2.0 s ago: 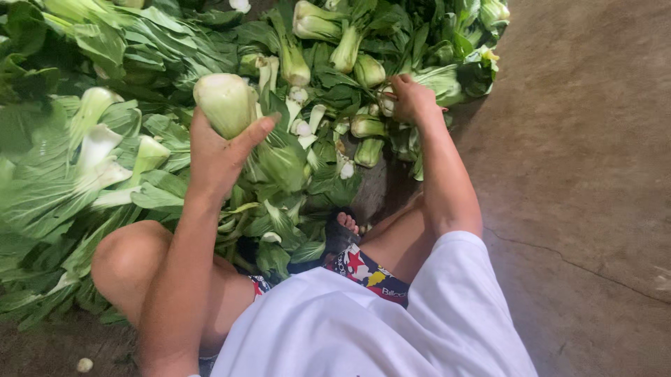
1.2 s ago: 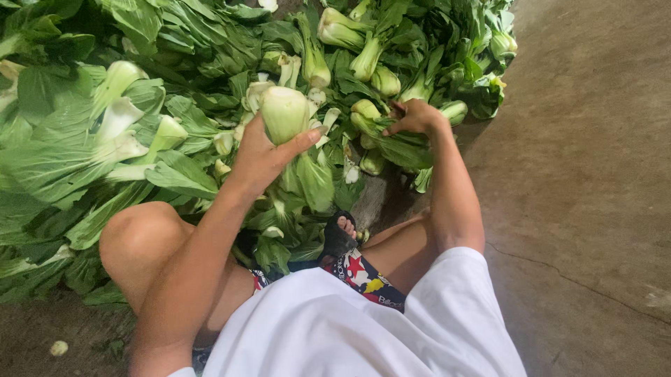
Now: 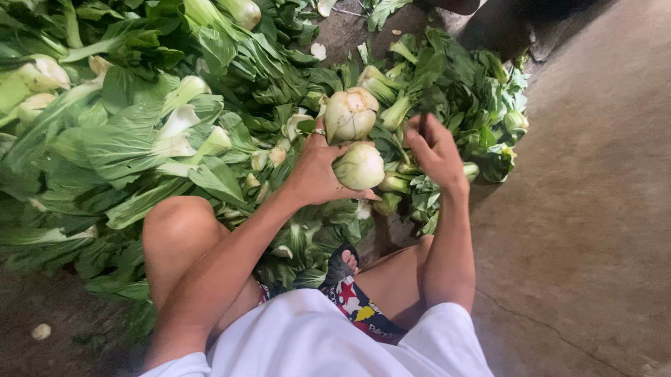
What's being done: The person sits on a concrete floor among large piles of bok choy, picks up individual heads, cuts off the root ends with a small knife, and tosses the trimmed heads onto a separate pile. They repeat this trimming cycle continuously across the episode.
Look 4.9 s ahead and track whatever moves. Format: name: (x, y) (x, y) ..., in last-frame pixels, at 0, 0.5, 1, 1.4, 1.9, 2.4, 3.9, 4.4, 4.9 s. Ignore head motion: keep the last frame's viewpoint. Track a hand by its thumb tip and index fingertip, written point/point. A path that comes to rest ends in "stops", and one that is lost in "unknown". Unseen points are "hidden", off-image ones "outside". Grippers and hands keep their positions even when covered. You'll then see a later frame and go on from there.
small knife with reddish handle: (424, 124) (381, 142) (378, 144) (380, 141) (381, 146) (398, 127) (432, 77) (422, 92) (445, 95)
smooth pale bok choy head: (359, 167) (363, 174) (362, 175) (359, 175) (359, 180) (359, 180) (333, 102) (184, 82) hidden
large bok choy head: (349, 115) (359, 124) (361, 126) (358, 125) (359, 129) (365, 130) (366, 87) (207, 54) hidden
left hand: (369, 201)/(370, 147) (369, 200)/(367, 154) (364, 199)/(353, 160) (357, 187)/(356, 154) (354, 188)/(355, 159) (363, 207)/(365, 160) (339, 103)/(346, 84) (120, 14)/(146, 3) outside
right hand: (407, 132)/(409, 132) (409, 129)/(393, 147) (405, 130)/(391, 147) (407, 126)/(392, 143) (411, 133)/(396, 150) (395, 145)/(387, 148) (412, 93)/(395, 91) (410, 91)/(405, 92) (430, 97)/(424, 97)

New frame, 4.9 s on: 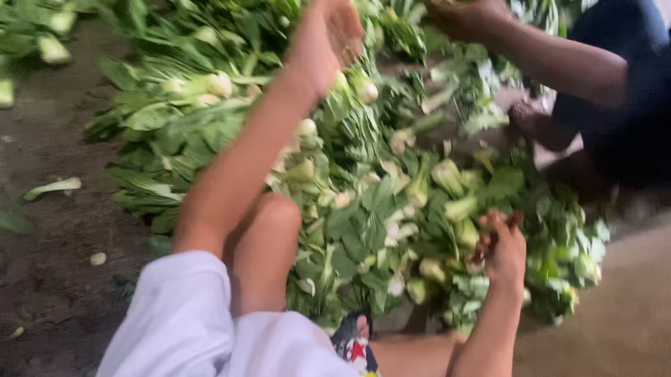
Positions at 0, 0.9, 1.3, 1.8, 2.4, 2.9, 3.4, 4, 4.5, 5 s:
small knife with reddish handle: (512, 221) (487, 250) (477, 262) (479, 275) (426, 276) (441, 261) (455, 246) (549, 291) (563, 300) (584, 311)
small bok choy head: (432, 270) (418, 286) (446, 271) (418, 272) (417, 253) (411, 256) (420, 242) (518, 288) (532, 294) (554, 301)
long-stalked bok choy head: hidden (420, 210) (420, 210) (420, 210) (420, 210) (420, 210) (420, 210) (420, 210) (425, 218) (434, 227)
left hand: (356, 17)/(364, 30) (384, 198)/(384, 202) (411, 253)/(413, 219) (420, 303)/(431, 262) (419, 280)/(420, 242) (419, 283)/(418, 243) (416, 248)/(420, 243) (395, 276)/(388, 263) (403, 216)/(423, 211) (414, 225)/(437, 214)
right hand: (496, 217)/(490, 215) (416, 301)/(426, 277) (438, 289)/(463, 263) (434, 296)/(453, 271) (457, 272)/(438, 284) (469, 253)/(453, 274) (415, 264)/(429, 248) (502, 297)/(519, 277) (521, 296)/(538, 293) (559, 303)/(553, 300)

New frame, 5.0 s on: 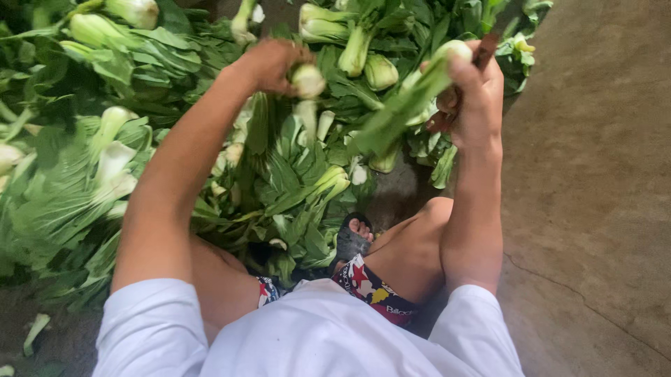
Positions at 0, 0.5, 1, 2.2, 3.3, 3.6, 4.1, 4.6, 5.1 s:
small knife with reddish handle: (491, 42) (411, 51) (307, 119) hidden (335, 57) (339, 66) (346, 84) (299, 128) hidden
small bok choy head: (446, 63) (388, 101) (320, 144) (334, 128) (330, 102) (344, 107) (337, 125) (313, 144) (320, 74)
long-stalked bok choy head: (306, 81) (244, 34) (236, 110) (258, 142) (271, 113) (295, 102) (241, 136) (239, 124) (237, 97)
left hand: (300, 93)/(314, 59) (261, 65)/(242, 20) (286, 138)/(258, 83) (298, 159)/(274, 118) (266, 107)/(282, 99) (247, 111)/(225, 81) (299, 151)/(285, 110) (299, 141)/(265, 98) (278, 88)/(290, 69)
right hand: (457, 59)/(455, 59) (396, 104)/(378, 93) (307, 155)/(331, 130) (335, 143)/(340, 113) (303, 123)/(308, 94) (323, 122)/(327, 80) (313, 143)/(312, 111) (305, 150)/(311, 123) (313, 76)/(316, 70)

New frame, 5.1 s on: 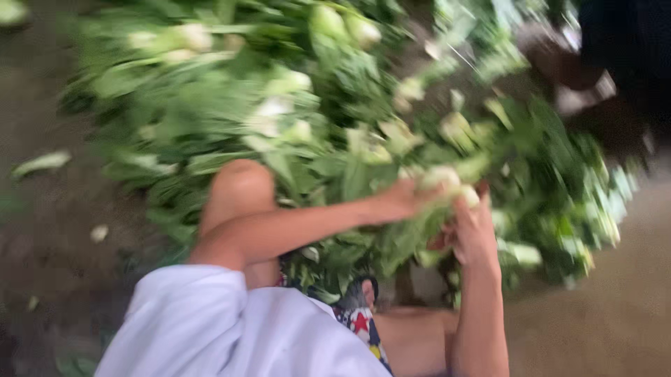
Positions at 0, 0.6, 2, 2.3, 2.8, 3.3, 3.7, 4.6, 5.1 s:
small knife with reddish handle: hidden hidden hidden hidden hidden (460, 98) (470, 115) (449, 94) (513, 115)
narrow-necked bok choy head: hidden hidden (455, 156) (242, 84) (237, 77) stops
thick bok choy head: (457, 131) (457, 131) (457, 131) (457, 131) (457, 131) (434, 94) (425, 103) (402, 126) (395, 111)
left hand: (445, 189)/(452, 180) (265, 84)/(277, 85) (338, 81)/(351, 91) (325, 77)/(345, 87) (329, 65)/(352, 76) (362, 73)/(366, 84) (393, 94)/(395, 94) (339, 57)/(346, 63) (416, 158)/(399, 57)
right hand: (461, 195)/(462, 191) (493, 232)/(496, 232) (442, 160)/(446, 164) (446, 119)/(474, 110) (417, 98)/(445, 100) (432, 91)/(441, 99) (442, 112)/(443, 122) (426, 98)/(428, 116) (481, 128)/(448, 138)

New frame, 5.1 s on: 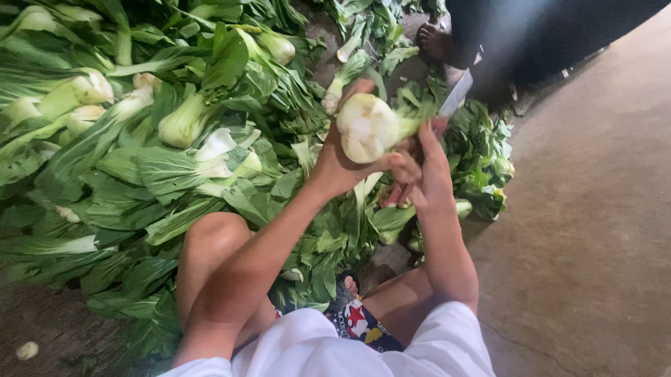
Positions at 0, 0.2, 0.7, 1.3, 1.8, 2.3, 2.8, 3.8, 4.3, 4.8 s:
small knife with reddish handle: (448, 110) (439, 130) (395, 188) (391, 193) (404, 168) (417, 145) hidden hidden hidden (440, 173)
thick bok choy head: (367, 128) (377, 128) (437, 179) (449, 193) (460, 206) (444, 163) (376, 146) (377, 171) hidden hidden
left hand: (400, 163)/(365, 87) (390, 149)/(363, 94) (391, 193)/(373, 140) (378, 200)/(365, 154) (392, 224)/(378, 173) (379, 163)/(380, 153) (376, 127)/(371, 115) (373, 148)/(367, 126) (371, 204)/(364, 183) (323, 218)/(317, 193)
right hand: (428, 124)/(404, 136) (422, 156)/(409, 152) (425, 183)/(408, 189) (418, 180)/(402, 195) (423, 156)/(409, 181) (387, 176)/(385, 163) (375, 162)/(376, 136) (408, 170)/(407, 167) outside (427, 175)/(424, 176)

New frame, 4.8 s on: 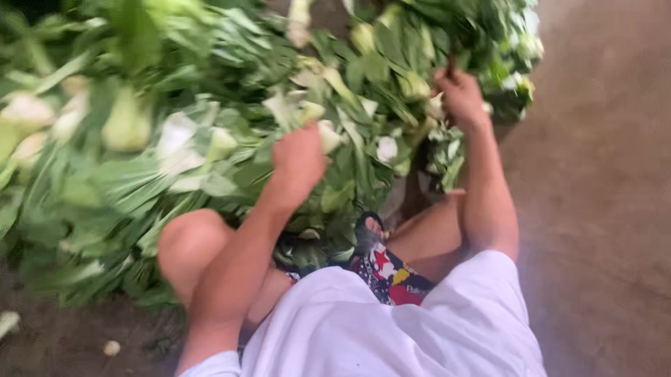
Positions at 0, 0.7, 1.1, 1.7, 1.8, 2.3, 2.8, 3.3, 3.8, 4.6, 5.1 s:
small knife with reddish handle: (451, 65) (438, 50) (430, 41) (439, 114) (459, 85) (388, 112) (376, 117) (392, 100) (409, 83) hidden hidden
yellowish bok choy head: (363, 38) (363, 38) (385, 44) (344, 61) (334, 48) (356, 91) (352, 106) (342, 111) (357, 102) (431, 26) hidden
left hand: (327, 159)/(312, 134) (346, 158)/(319, 140) (351, 98)/(337, 93) (347, 60)/(356, 62) (348, 65)/(348, 52) (378, 118)/(343, 73) (360, 133)/(336, 92) (363, 139)/(341, 95) (353, 106)/(355, 95) (369, 89)/(319, 52) (373, 176)/(349, 155)
right hand: (436, 73)/(433, 75) (366, 80)/(380, 72) (405, 64)/(422, 63) (411, 143)/(402, 126) (428, 119)/(414, 105) (416, 96)/(403, 113) (401, 100)/(389, 121) (425, 76)/(413, 101) (379, 115)/(379, 105) (432, 28)/(423, 33) (375, 31)/(384, 55)

